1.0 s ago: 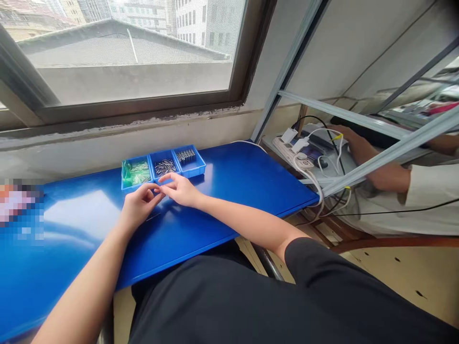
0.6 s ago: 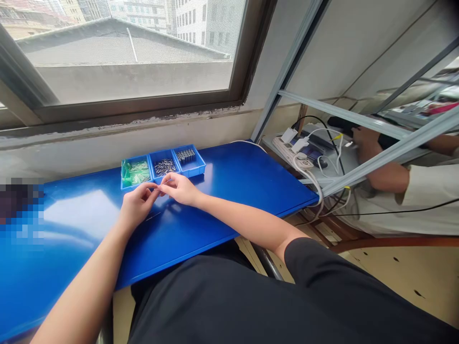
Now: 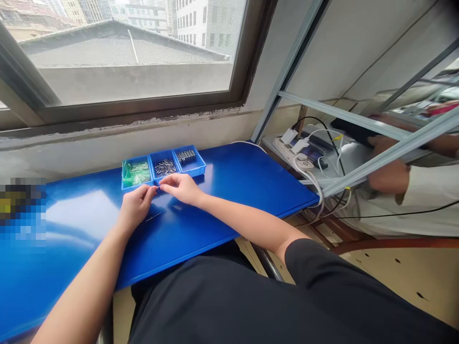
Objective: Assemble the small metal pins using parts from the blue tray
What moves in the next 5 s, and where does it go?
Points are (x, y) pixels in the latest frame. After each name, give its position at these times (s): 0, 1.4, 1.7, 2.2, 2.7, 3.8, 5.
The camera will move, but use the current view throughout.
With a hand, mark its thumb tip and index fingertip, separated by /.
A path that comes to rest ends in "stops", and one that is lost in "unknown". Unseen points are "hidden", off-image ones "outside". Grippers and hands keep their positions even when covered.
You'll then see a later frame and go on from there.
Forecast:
thin metal pin: hidden hidden hidden (157, 199) (161, 203) (160, 187) (158, 185)
left hand: (155, 189)/(155, 196) (153, 190)/(154, 187) (152, 190)/(152, 186) (152, 189)/(153, 188) (153, 190)/(153, 188) (158, 194)/(158, 190) (155, 190)/(155, 189)
right hand: (160, 188)/(159, 186) (161, 191)/(156, 189) (157, 212)/(149, 200) (161, 201)/(164, 205) (164, 203)/(163, 205) (158, 190)/(159, 190) (162, 186)/(161, 184)

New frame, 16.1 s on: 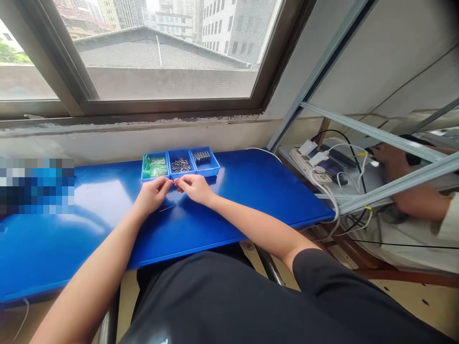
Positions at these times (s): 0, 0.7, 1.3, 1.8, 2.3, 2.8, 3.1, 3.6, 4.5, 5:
small metal pin assembly: (172, 182) (168, 179) (163, 176) (165, 176) (167, 179) (174, 183) (174, 182) (171, 180) stops
thin metal pin: (166, 209) (166, 209) (166, 209) (166, 211) (173, 181) stops
left hand: (172, 183)/(170, 188) (166, 179)/(165, 191) (161, 176)/(162, 186) (165, 178)/(165, 188) (166, 180)/(167, 186) (175, 188)/(176, 184) (175, 188)/(174, 185) (169, 183)/(169, 184) stops
right hand: (174, 181)/(177, 188) (177, 175)/(179, 176) (169, 206)/(164, 206) (169, 210)/(169, 211) (178, 182)/(170, 180) (177, 184)/(175, 176) stops

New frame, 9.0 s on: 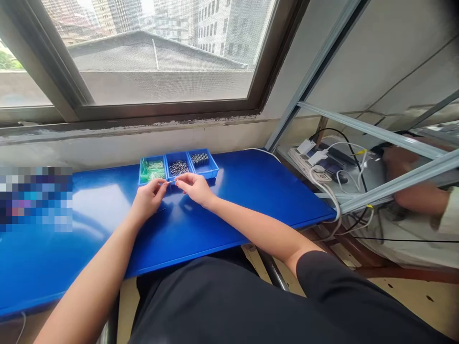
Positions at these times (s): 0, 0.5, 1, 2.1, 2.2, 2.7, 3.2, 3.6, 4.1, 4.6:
thin metal pin: hidden hidden hidden (159, 212) (159, 212) (159, 212) (171, 208) (167, 191) (173, 184) (171, 183)
right hand: (175, 183)/(174, 181) (175, 183)/(174, 181) (175, 183)/(174, 182) (181, 178)/(176, 175) (174, 191)/(167, 189) (166, 224)/(158, 220) (175, 207)/(170, 208) (177, 197)/(165, 196) (174, 184)/(172, 182) (174, 184)/(173, 182)

